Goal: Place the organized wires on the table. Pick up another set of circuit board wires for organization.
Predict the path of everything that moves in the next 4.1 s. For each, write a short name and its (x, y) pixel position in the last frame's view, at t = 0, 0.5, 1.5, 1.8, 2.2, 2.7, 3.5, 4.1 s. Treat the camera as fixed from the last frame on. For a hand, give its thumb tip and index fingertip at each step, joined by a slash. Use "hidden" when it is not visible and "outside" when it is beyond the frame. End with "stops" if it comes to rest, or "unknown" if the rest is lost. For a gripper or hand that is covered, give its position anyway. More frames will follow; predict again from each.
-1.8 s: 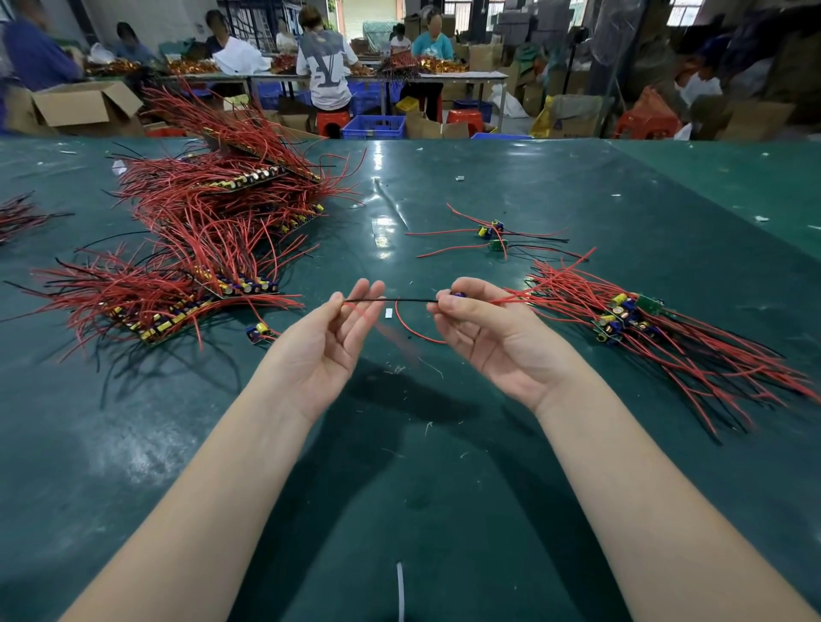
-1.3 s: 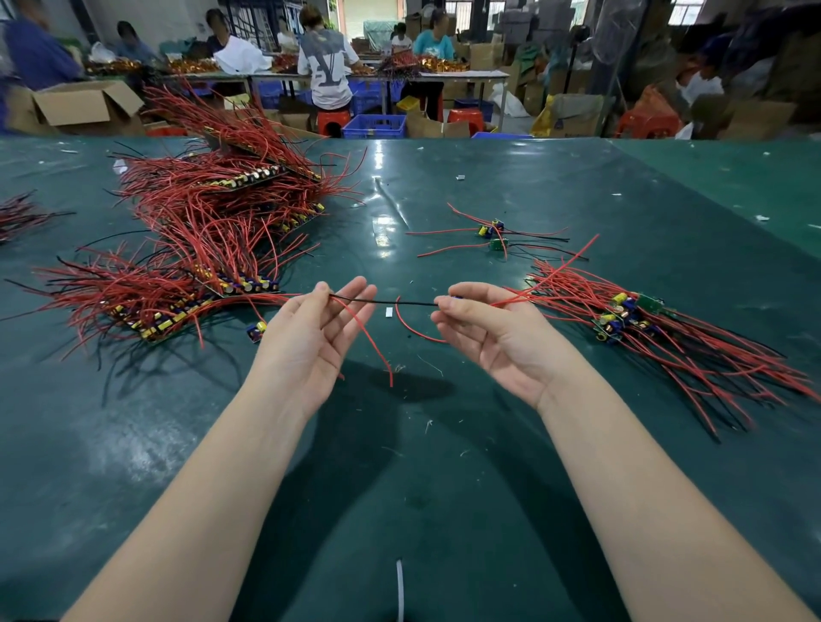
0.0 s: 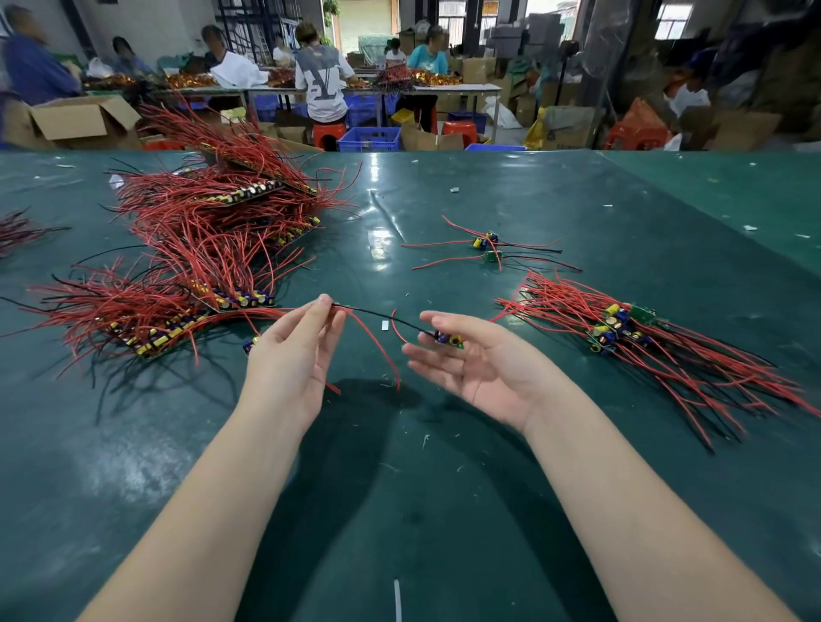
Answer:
small circuit board with red and black wires: (448, 339) (503, 327) (477, 243) stops
small circuit board with red and black wires: (251, 345) (251, 345) (251, 345) (251, 345) (312, 353) (385, 363) (386, 326) (417, 316)
loose red wire: (372, 336) (402, 338) (407, 343) (411, 353) stops
left hand: (327, 300)/(327, 303) (348, 321)/(343, 312) (372, 351)/(412, 341) (347, 343)/(379, 321) (251, 334)/(268, 293) (318, 328)/(346, 323) (316, 287)/(329, 270) (371, 304)/(353, 284)
right hand: (425, 326)/(416, 320) (478, 315)/(479, 296) (464, 266)/(457, 262) (402, 299)/(386, 294) (299, 369)/(306, 366) (447, 361)/(428, 356) (440, 354)/(431, 334) (420, 329)/(407, 344)

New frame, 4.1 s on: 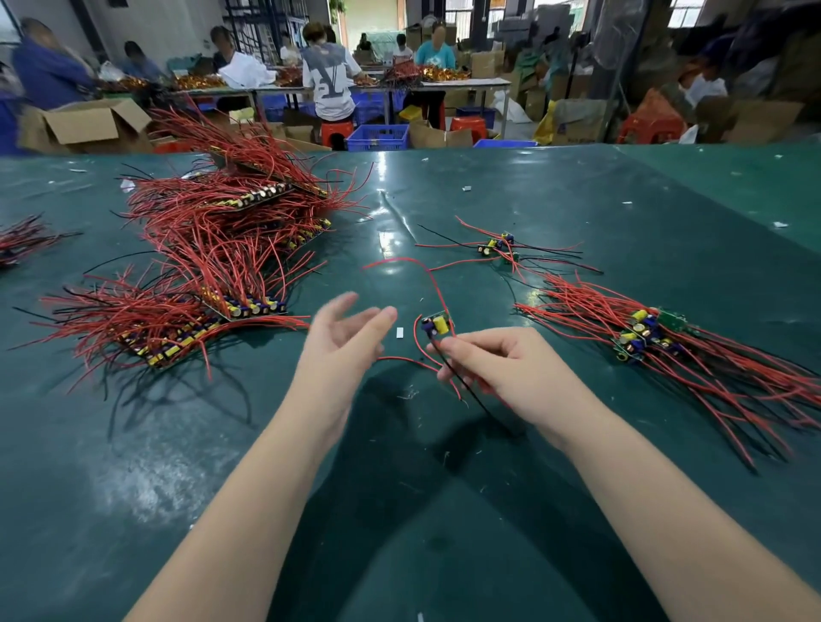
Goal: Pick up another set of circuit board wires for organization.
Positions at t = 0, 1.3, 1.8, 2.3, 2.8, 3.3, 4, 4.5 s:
small circuit board with red and black wires: (436, 326) (444, 357) (442, 348) (435, 372) (419, 392) (415, 397) (393, 380) (396, 369)
left hand: (388, 314)/(369, 293) (435, 358)/(444, 365) (433, 351)/(445, 351) (438, 369)/(448, 374) (436, 376)/(450, 384) (447, 368)/(454, 380) (431, 367)/(428, 377) (423, 348)/(429, 359)
right hand: (440, 340)/(427, 356) (457, 359)/(457, 351) (466, 354)/(459, 349) (450, 368)/(448, 365) (450, 384)/(447, 381) (454, 370)/(452, 372) (451, 354)/(450, 362) (487, 351)/(475, 339)

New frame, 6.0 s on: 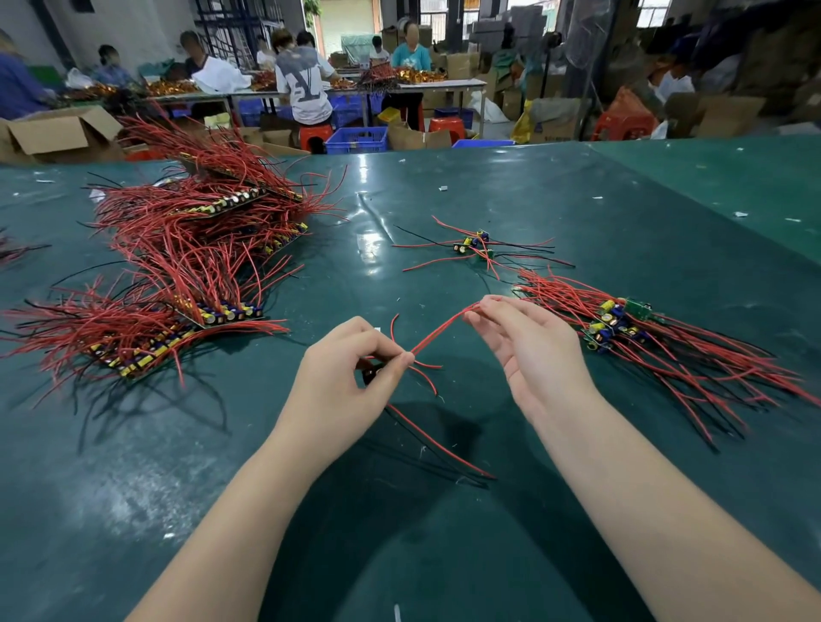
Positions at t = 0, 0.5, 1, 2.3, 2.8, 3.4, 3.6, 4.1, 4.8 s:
small circuit board with red and black wires: (369, 371) (370, 372) (363, 371) (383, 383) (383, 390) (379, 389) (379, 386) (370, 377) (361, 371)
left hand: (405, 356)/(407, 367) (405, 359)/(406, 369) (398, 352)/(400, 361) (401, 356)/(407, 375) (404, 365)/(405, 384) (400, 359)/(402, 379) (398, 353)/(404, 372) (387, 344)/(392, 361) (394, 350)/(393, 364)
right hand: (480, 305)/(480, 302) (482, 292)/(484, 288) (479, 296)/(484, 289) (491, 288)/(489, 280) (476, 311)/(479, 307) (476, 300)/(474, 294) (474, 304)/(467, 293) (448, 322)/(449, 297) (470, 313)/(465, 302)

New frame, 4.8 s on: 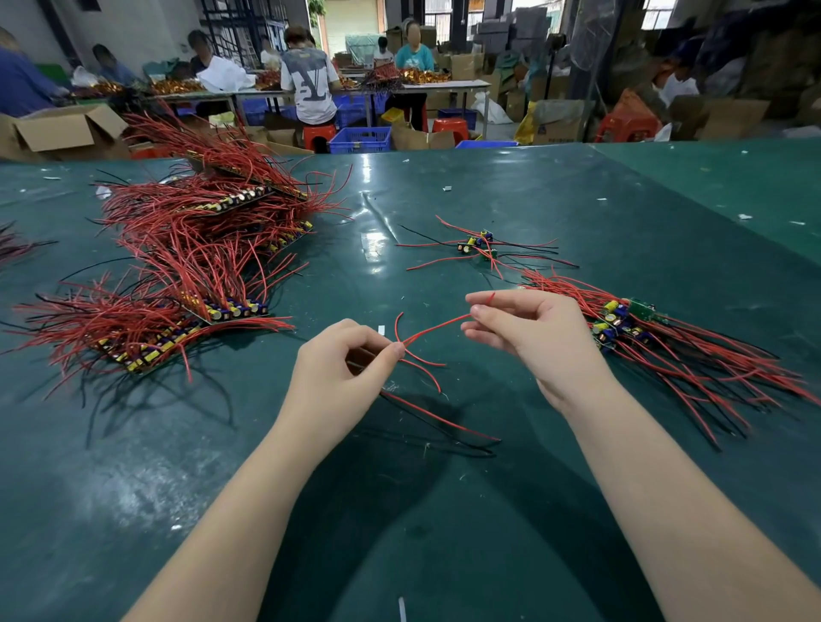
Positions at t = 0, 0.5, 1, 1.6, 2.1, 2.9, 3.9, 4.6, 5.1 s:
small circuit board with red and black wires: (366, 368) (367, 368) (364, 365) (384, 378) (388, 386) (371, 366) (379, 369) (393, 385) (373, 364)
left hand: (398, 347)/(397, 362) (402, 352)/(404, 364) (398, 349)/(398, 360) (402, 348)/(403, 360) (412, 357)/(419, 370) (393, 333)/(400, 344) (397, 336)/(406, 345) (414, 358)/(427, 369) (386, 331)/(399, 344)
right hand: (475, 312)/(469, 300) (487, 308)/(484, 298) (487, 299)/(486, 295) (487, 288)/(485, 283) (482, 290)/(492, 290) (486, 303)/(488, 306) (508, 263)/(469, 281) (485, 284)/(485, 282) (479, 307)/(459, 292)

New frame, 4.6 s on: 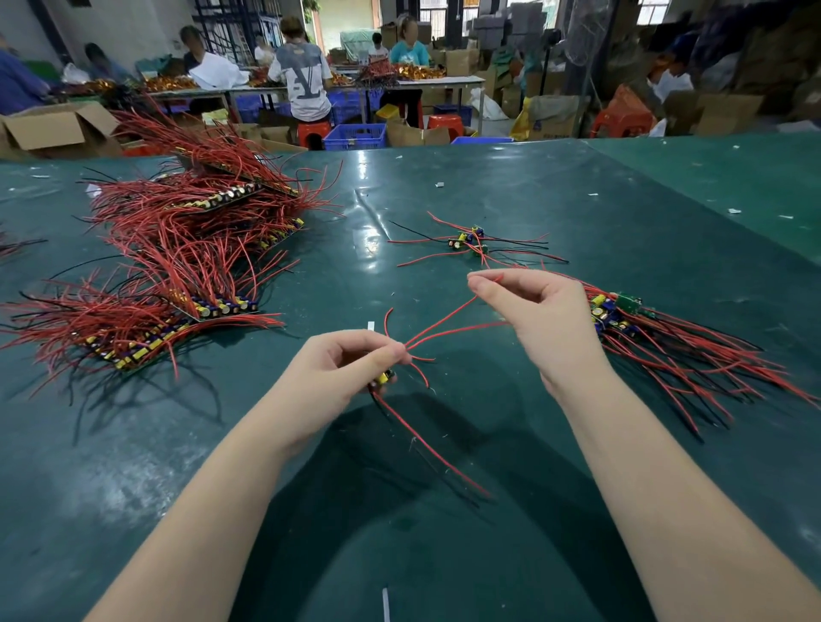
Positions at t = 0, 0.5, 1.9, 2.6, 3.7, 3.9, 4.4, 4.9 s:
small circuit board with red and black wires: (381, 378) (361, 357) (376, 374) (387, 420) (413, 385) (422, 383) (430, 381) (446, 396)
left hand: (401, 351)/(414, 362) (375, 325)/(387, 338) (393, 345)/(406, 359) (407, 359)/(426, 361) (369, 319)/(377, 311) (365, 317)/(375, 305) (358, 312)/(361, 310) (357, 311)/(360, 302)
right hand: (472, 278)/(472, 276) (465, 300)/(446, 285) (482, 278)/(473, 277) (457, 290)/(456, 278) (383, 352)/(375, 363) (388, 346)/(380, 355) (400, 350)/(394, 362) (400, 347)/(395, 360)

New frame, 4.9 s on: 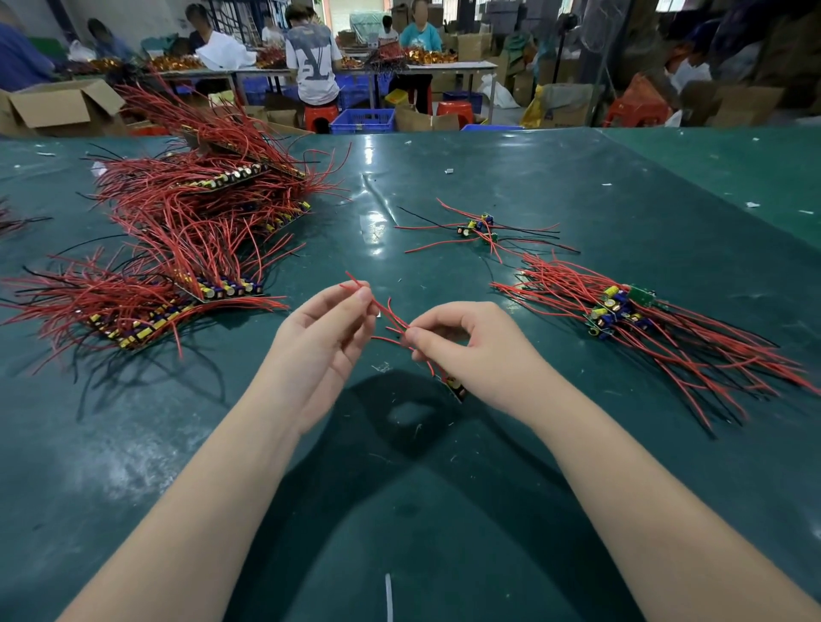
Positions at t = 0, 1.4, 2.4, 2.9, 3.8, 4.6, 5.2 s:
small circuit board with red and black wires: (453, 385) (443, 344) hidden hidden (421, 352) (428, 347) (385, 343)
left hand: (364, 295)/(367, 286) (376, 304)/(385, 295) (368, 299)/(391, 304) (368, 292)/(378, 306) (310, 277)/(327, 286) (307, 277)/(312, 293) (258, 297)/(269, 314)
right hand: (407, 334)/(401, 347) (404, 320)/(411, 344) (409, 324)/(423, 356) (398, 328)/(406, 350) (399, 363)/(391, 354) (394, 344)/(398, 343) (427, 337)/(432, 345)

